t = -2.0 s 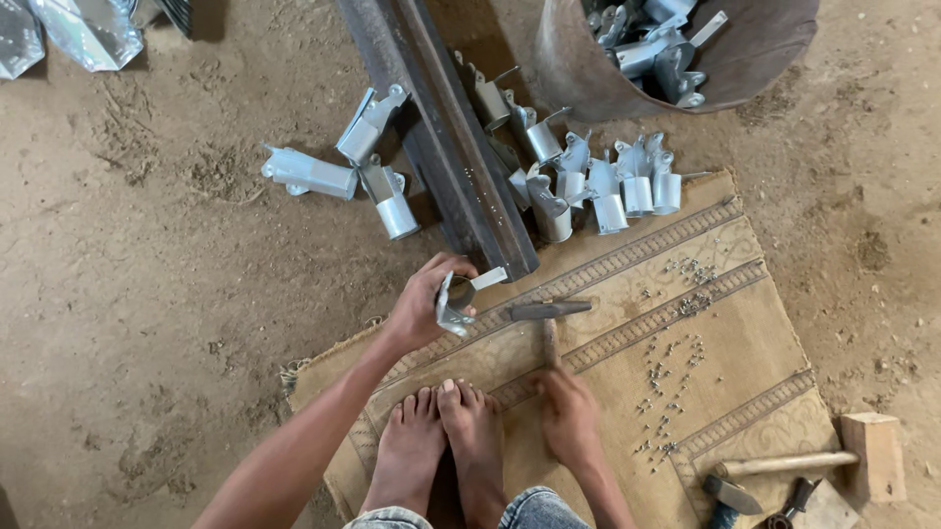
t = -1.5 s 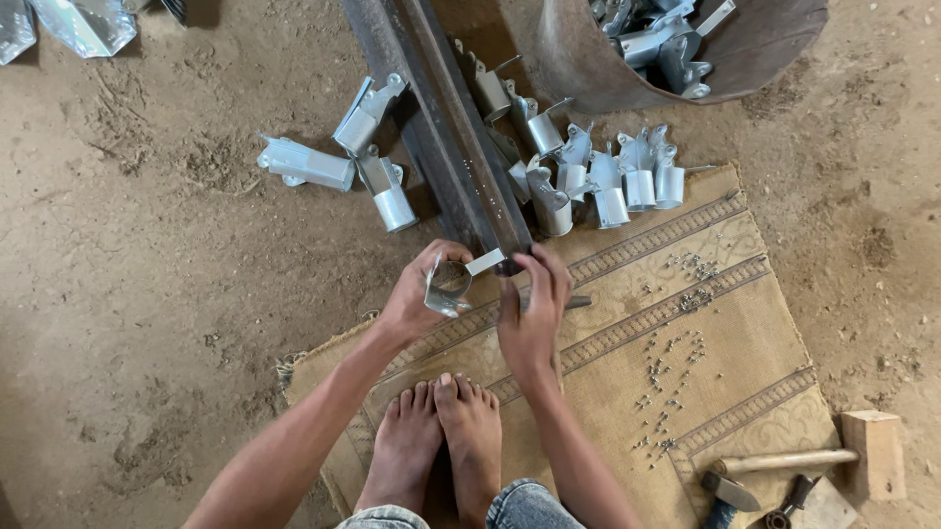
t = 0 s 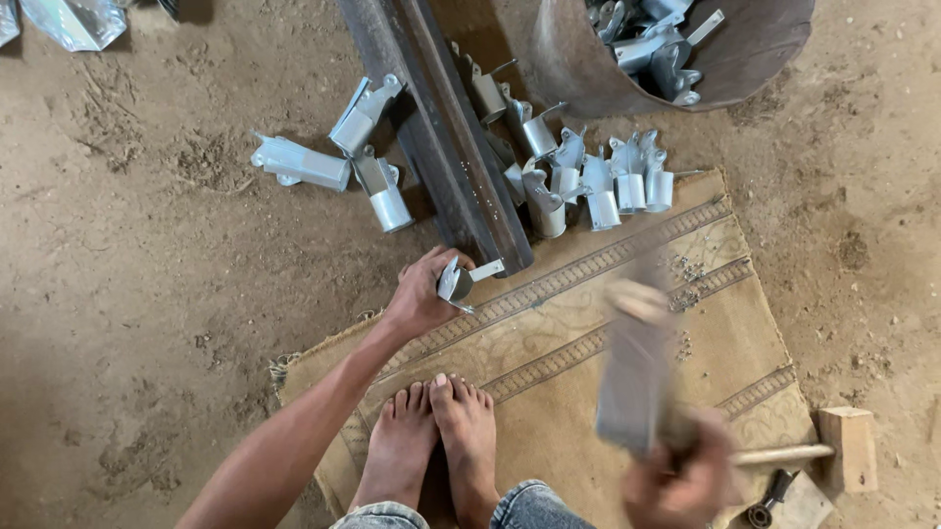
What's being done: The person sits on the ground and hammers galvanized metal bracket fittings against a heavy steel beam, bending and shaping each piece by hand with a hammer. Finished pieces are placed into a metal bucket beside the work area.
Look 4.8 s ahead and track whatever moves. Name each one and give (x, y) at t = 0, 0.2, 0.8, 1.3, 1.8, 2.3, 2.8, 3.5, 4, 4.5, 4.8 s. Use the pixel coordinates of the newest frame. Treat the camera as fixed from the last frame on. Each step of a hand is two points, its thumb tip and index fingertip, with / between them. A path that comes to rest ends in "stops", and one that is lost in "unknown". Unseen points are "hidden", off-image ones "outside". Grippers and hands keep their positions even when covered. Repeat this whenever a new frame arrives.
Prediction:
wooden-handled cross-peen hammer: (647, 367) (872, 423) (556, 344) stops
galvanized tubular bracket: (459, 284) (459, 279) (501, 366) (450, 345) (543, 261) (574, 152) stops
galvanized tubular bracket: (303, 163) (303, 163) (303, 163) (303, 163) (303, 163) (299, 204) (464, 312) (456, 307) (460, 305) (362, 269) (404, 286)
left hand: (472, 310)/(468, 270) (470, 311)/(469, 270) (510, 421)/(536, 338) (401, 277)/(449, 307) (364, 214)/(365, 173) (321, 233)/(275, 204) (466, 317)/(455, 278) (458, 310)/(447, 274) (459, 312)/(454, 273) (364, 264)/(348, 223) (402, 288)/(392, 248)
right hand: (650, 432)/(676, 415) (673, 431)/(673, 420) (512, 416)/(516, 371) (446, 394)/(474, 358) (577, 320)/(547, 304) (683, 390)/(678, 382) (646, 329)/(651, 332) (498, 277)/(497, 266) (494, 282)/(497, 267) (474, 306)/(473, 298) (461, 323)/(462, 315)

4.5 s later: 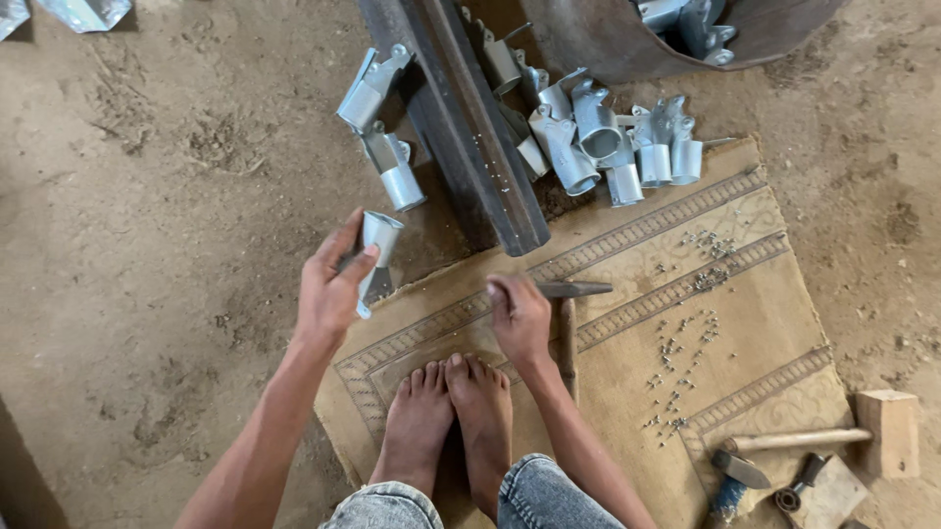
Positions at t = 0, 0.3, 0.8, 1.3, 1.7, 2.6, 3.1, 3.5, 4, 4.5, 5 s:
wooden-handled cross-peen hammer: (568, 323) (568, 323) (568, 323) (568, 318) (604, 318) (569, 296) (655, 367) (607, 341) (573, 344) (551, 345) (556, 331)
galvanized tubular bracket: (375, 250) (418, 267) (457, 281) (496, 269) (499, 266) (500, 268) (501, 267) (501, 268) (501, 268) (499, 273) (492, 320)
left hand: (377, 244)/(360, 203) (416, 269)/(406, 228) (456, 287)/(448, 248) (496, 277)/(488, 237) (499, 273)/(489, 236) (502, 266)/(492, 229) (502, 266)/(493, 229) (497, 271)/(492, 237) (502, 268)/(494, 231) (503, 270)/(495, 236) (513, 340)/(496, 289)
right hand: (491, 286)/(489, 278) (478, 303)/(478, 296) (517, 259)/(512, 249) (546, 355)/(573, 332) (611, 412)/(596, 410) (603, 407)/(611, 399) (624, 432)/(631, 412) (611, 405)/(632, 397) (468, 388)/(465, 360) (558, 414)/(563, 413) (507, 355)/(515, 329)

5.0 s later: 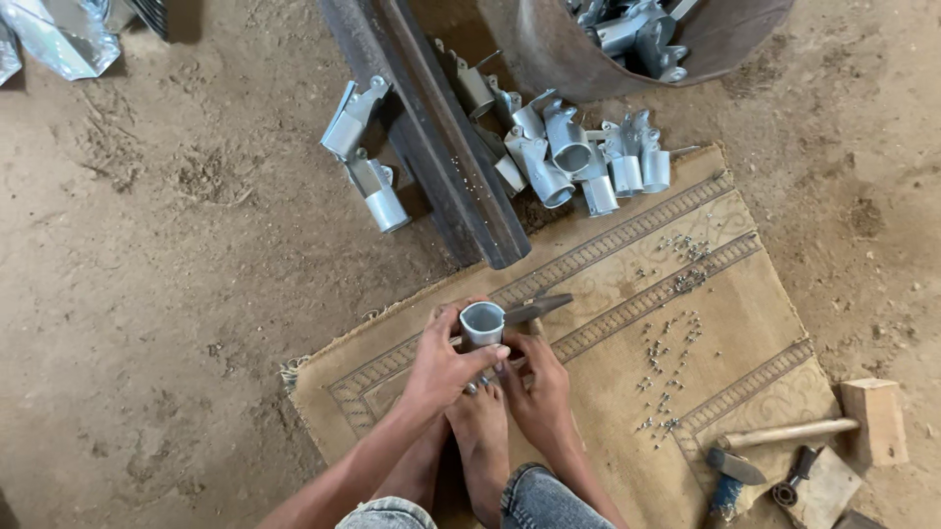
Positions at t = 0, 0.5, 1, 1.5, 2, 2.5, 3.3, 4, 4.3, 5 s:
wooden-handled cross-peen hammer: (535, 320) (535, 320) (535, 320) (535, 320) (535, 320) (535, 320) (568, 330) (597, 339) (713, 375) (760, 484)
galvanized tubular bracket: (482, 332) (483, 359) (461, 440) (490, 351) (456, 294) (458, 286) stops
left hand: (504, 351)/(485, 303) (509, 368)/(483, 314) (473, 386)/(497, 408) (481, 377)/(487, 329) (471, 317)/(466, 274) (468, 298)/(465, 264) (467, 314)/(467, 267) (467, 310)/(465, 271) (465, 310)/(466, 269) (466, 302)/(466, 267)
right hand: (500, 367)/(506, 340) (502, 384)/(507, 372) (488, 441)/(500, 459) (644, 333)/(646, 334) (654, 343)/(657, 339) (602, 339)/(602, 327) (510, 288)/(516, 267) (592, 401)/(591, 391) (660, 447)/(644, 420) (656, 417)/(677, 409)

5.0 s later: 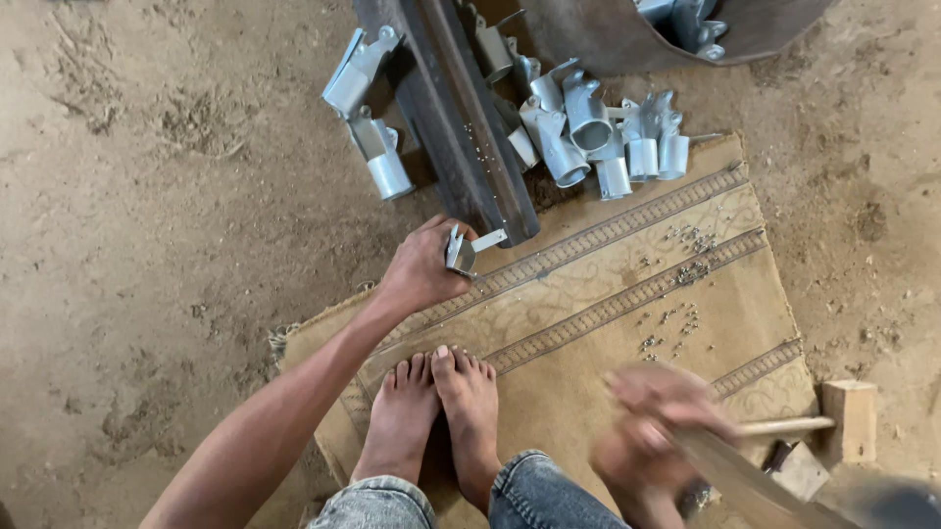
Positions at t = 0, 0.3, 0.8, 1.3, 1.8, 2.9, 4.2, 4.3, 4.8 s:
wooden-handled cross-peen hammer: (765, 485) (534, 334) (540, 309) (540, 309) (540, 309) (540, 309) (583, 311) (612, 316) (573, 337)
galvanized tubular bracket: (463, 253) (469, 273) (462, 303) (450, 314) (548, 85) stops
galvanized tubular bracket: (357, 72) (357, 72) (357, 72) (357, 72) (361, 58) (458, 285) (489, 262) (490, 260) (480, 286)
left hand: (466, 277)/(468, 241) (488, 318)/(493, 262) (427, 241)/(456, 243) (411, 252)/(444, 273) (368, 88)/(326, 39) (468, 288)/(454, 243) (492, 266)/(477, 228) (492, 266)/(476, 228) (483, 299)/(469, 256)
right hand: (656, 408)/(678, 401) (540, 387)/(556, 373) (471, 353)/(489, 319) (446, 362)/(474, 323) (649, 219)/(662, 201) (537, 303)/(544, 296) (588, 398)/(577, 400) (603, 413)/(593, 408) (565, 403)/(553, 418)

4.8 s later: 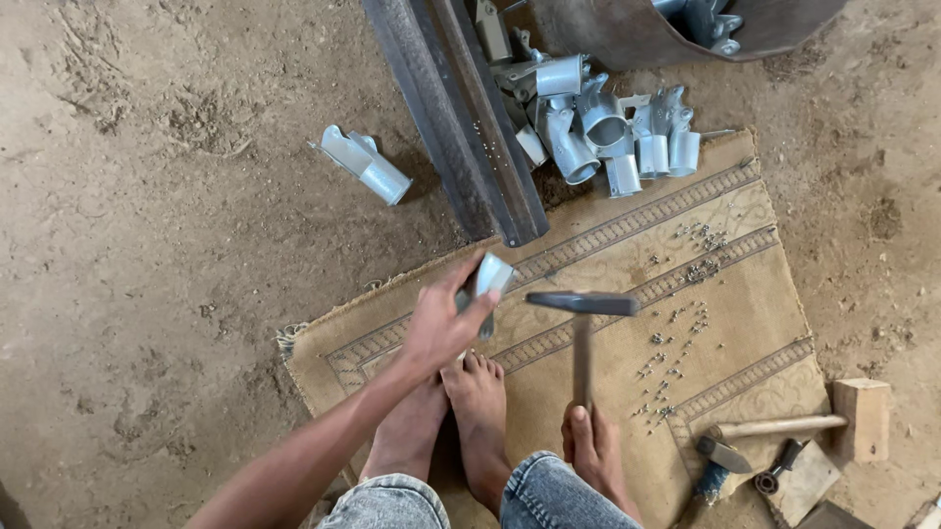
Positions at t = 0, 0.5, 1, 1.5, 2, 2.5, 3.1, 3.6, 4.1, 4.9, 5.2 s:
wooden-handled cross-peen hammer: (582, 335) (559, 305) (559, 305) (550, 321) (552, 322) (600, 326) (752, 480) (737, 467) (662, 336) (577, 319) (555, 271)
galvanized tubular bracket: (490, 285) (516, 387) (512, 382) (493, 295) (494, 273) (496, 266) (501, 264) (500, 264) (500, 264) (502, 257) (499, 265)
left hand: (493, 298)/(478, 254) (522, 387)/(515, 359) (511, 380)/(508, 346) (494, 301)/(488, 259) (497, 277)/(486, 237) (498, 265)/(485, 228) (502, 261)/(489, 224) stops
right hand: (575, 402)/(562, 417) (584, 338)/(529, 362) (582, 334)/(531, 350) (534, 383)/(561, 368) (554, 398)/(542, 410) (613, 426)/(613, 421) (652, 451)/(646, 424) (644, 449)/(648, 438) (616, 398)/(623, 392) (564, 412)/(578, 401) (565, 357)/(581, 348)

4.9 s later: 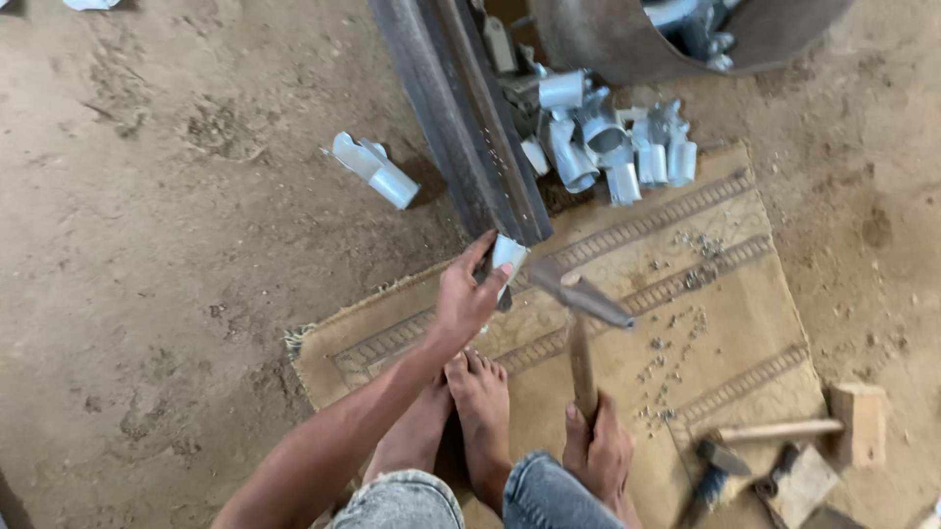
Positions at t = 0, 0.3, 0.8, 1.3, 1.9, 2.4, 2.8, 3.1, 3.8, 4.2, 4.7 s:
wooden-handled cross-peen hammer: (579, 326) (557, 278) (589, 311) (580, 309) (580, 309) (580, 309) (580, 309) (580, 309) (580, 309) (568, 310) (735, 438)
galvanized tubular bracket: (506, 264) (503, 272) (498, 279) (524, 358) (476, 326) (472, 377) (471, 404) (457, 295) (460, 261) stops
left hand: (505, 267)/(493, 232) (504, 269)/(491, 228) (501, 274)/(490, 235) (532, 392)/(546, 321) (485, 325)/(500, 286) (479, 361)/(496, 353) (462, 386)/(496, 365) (486, 320)/(487, 265) (482, 294)/(486, 244) stops
right hand: (567, 418)/(580, 407) (568, 363)/(584, 354) (571, 381)/(580, 378) (523, 379)/(539, 339) (498, 350)/(502, 343) (484, 409)/(481, 406) (506, 400)/(498, 400) (663, 271)/(668, 260) (512, 264)/(512, 254) (553, 364)/(584, 346) (632, 440)/(623, 423)

